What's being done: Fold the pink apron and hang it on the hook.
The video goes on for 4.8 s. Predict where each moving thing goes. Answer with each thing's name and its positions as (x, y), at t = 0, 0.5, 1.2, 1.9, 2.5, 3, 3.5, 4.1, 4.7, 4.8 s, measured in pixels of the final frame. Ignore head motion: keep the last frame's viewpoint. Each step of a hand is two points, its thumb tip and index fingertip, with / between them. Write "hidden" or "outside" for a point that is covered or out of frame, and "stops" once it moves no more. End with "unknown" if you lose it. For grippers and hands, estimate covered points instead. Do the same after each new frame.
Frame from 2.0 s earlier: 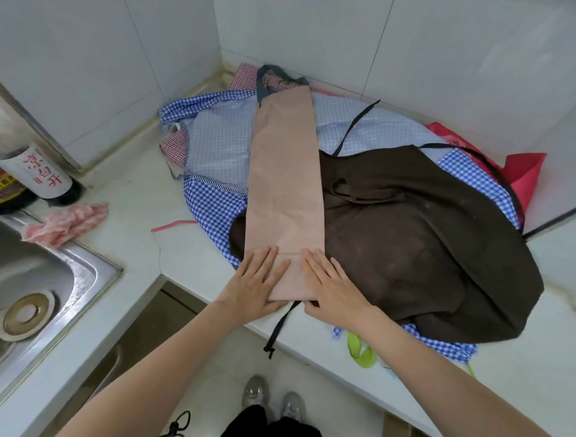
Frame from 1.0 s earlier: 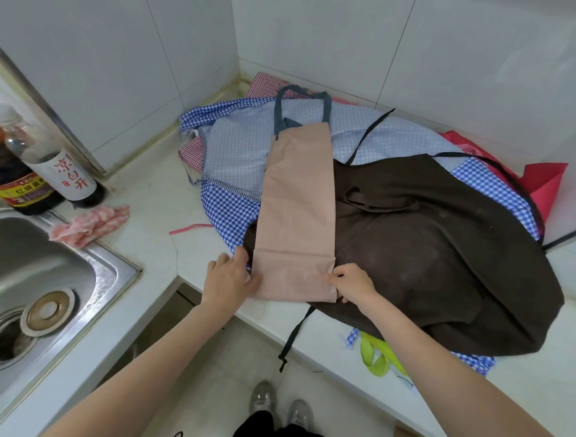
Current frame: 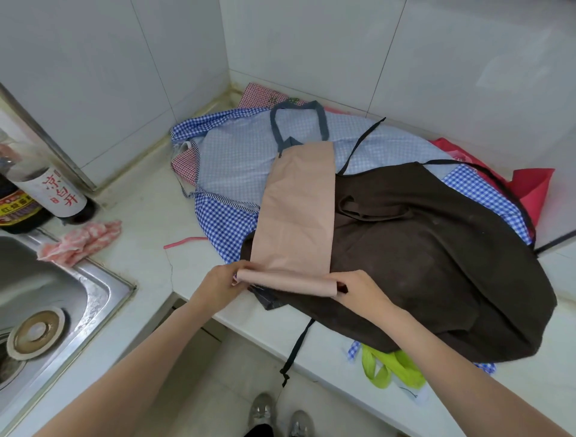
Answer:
pink apron with blue strap: (295, 219) (288, 233) (288, 231) (288, 255) (288, 256) (290, 261) (289, 257) (285, 251) (285, 242) (286, 241)
left hand: (250, 280)/(255, 265) (247, 266)/(237, 270) (276, 305)/(277, 256) (253, 279)/(242, 283) (255, 237)/(248, 235) (268, 238)/(263, 236) (263, 239)/(256, 233) (267, 255)/(272, 254) (259, 252)/(250, 251) (261, 252)/(249, 226)
right hand: (329, 290)/(320, 278) (319, 272)/(327, 289) (319, 295)/(304, 258) (318, 275)/(330, 290) (302, 236)/(301, 211) (273, 203)/(280, 205) (285, 203)/(279, 190) (306, 310)/(292, 264) (311, 236)/(320, 250) (311, 238)/(319, 252)

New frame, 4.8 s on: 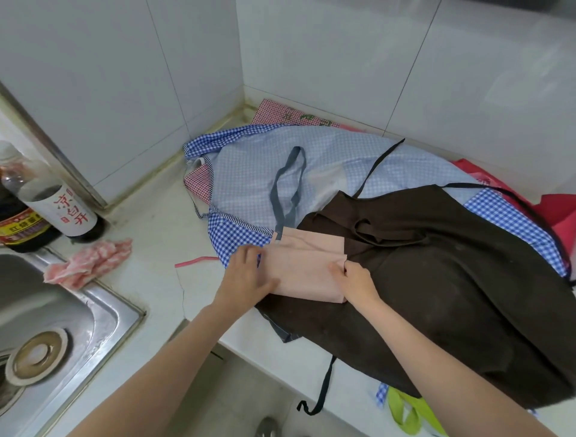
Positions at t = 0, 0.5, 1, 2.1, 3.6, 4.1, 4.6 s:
pink apron with blue strap: (304, 267) (308, 257) (305, 249) (313, 258) (348, 116) (346, 164) (386, 121)
left hand: (279, 278)/(265, 249) (298, 272)/(305, 249) (287, 236)/(278, 226) (302, 249)/(300, 241) (330, 108)/(345, 104) (336, 148)/(352, 150) (368, 108)/(365, 130)
right hand: (330, 263)/(339, 279) (326, 289)/(322, 268) (303, 218)/(297, 214) (355, 253)/(353, 233) (391, 73)/(392, 70) (346, 122)/(350, 127) (394, 102)/(404, 102)

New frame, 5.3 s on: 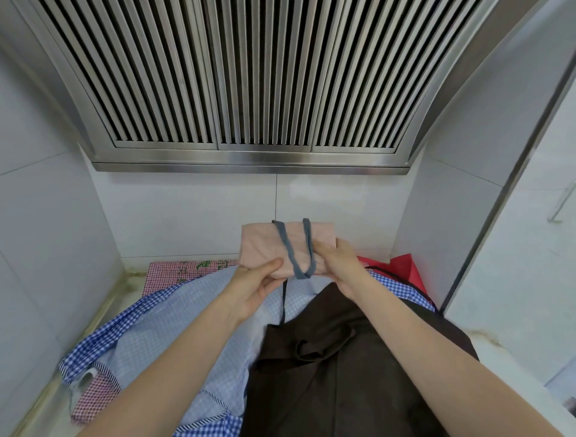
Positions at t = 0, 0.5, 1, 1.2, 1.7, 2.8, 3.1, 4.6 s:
pink apron with blue strap: (288, 250) (297, 253) (336, 286) (344, 280) (471, 255) outside outside outside
left hand: (284, 261)/(284, 255) (280, 256)/(277, 245) (314, 283)/(322, 263) (326, 278)/(334, 258) (465, 211)/(468, 230) outside outside outside
right hand: (308, 242)/(308, 243) (323, 238)/(327, 247) (333, 243)/(337, 256) (353, 233)/(342, 243) (496, 205)/(500, 221) outside outside outside

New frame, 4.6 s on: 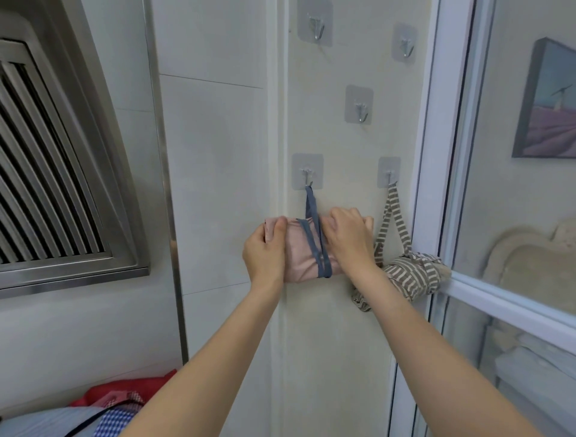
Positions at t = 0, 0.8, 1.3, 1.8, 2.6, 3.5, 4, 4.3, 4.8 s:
pink apron with blue strap: (308, 250) (306, 246) (317, 241) (304, 245) (311, 333) (330, 346) (306, 282) (249, 282) (107, 345)
left hand: (281, 218)/(285, 238) (258, 209)/(255, 241) (274, 209)/(276, 242) (291, 278)/(284, 265) (210, 348)/(200, 319) (307, 330)/(308, 326) (277, 258)/(284, 257) (213, 264)/(221, 259) (99, 337)/(121, 333)
right hand: (321, 213)/(330, 229) (345, 218)/(343, 239) (358, 215)/(354, 238) (339, 227)/(344, 249) (301, 293)/(305, 266) (319, 280)/(319, 296) (355, 148)/(354, 136) (297, 195)/(305, 198) (101, 347)/(130, 320)

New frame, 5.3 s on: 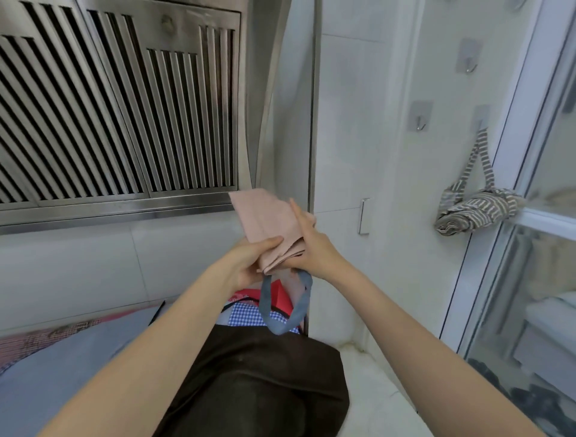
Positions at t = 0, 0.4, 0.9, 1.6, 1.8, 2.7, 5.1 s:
pink apron with blue strap: (272, 230) (273, 215) (271, 220) (262, 216) (266, 217) (234, 220) (272, 237)
left hand: (284, 242)/(283, 239) (255, 201)/(270, 206) (267, 218)/(253, 210) (257, 207)/(259, 202) (260, 197)/(266, 204) (244, 210)/(242, 214) (284, 241)/(281, 236)
right hand: (272, 260)/(290, 200) (277, 258)/(283, 202) (303, 224)/(307, 214) (278, 190)/(260, 210) (271, 194)/(256, 203) (278, 233)/(284, 230) (292, 209)/(279, 207)

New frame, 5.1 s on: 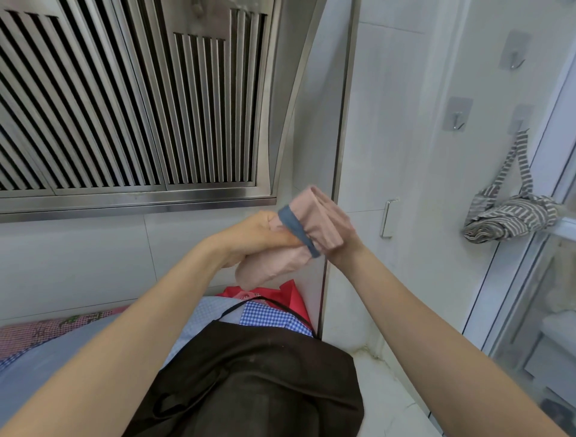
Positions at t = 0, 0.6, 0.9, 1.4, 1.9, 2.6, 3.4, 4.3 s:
pink apron with blue strap: (295, 238) (276, 267) (278, 265) (293, 264) (312, 296) (358, 221) (460, 189) (460, 180)
left hand: (312, 243)/(307, 238) (295, 249)/(295, 251) (301, 254)/(295, 251) (295, 217)/(304, 209) (288, 215)/(289, 216) (353, 208)/(355, 197) (449, 185)/(448, 175) (453, 187)/(449, 190)
right hand: (316, 209)/(302, 206) (282, 224)/(295, 224) (287, 243)/(287, 232) (308, 228)/(307, 225) (317, 254)/(317, 256) (376, 234)/(373, 233) (482, 126)/(488, 128) (455, 119)/(458, 123)

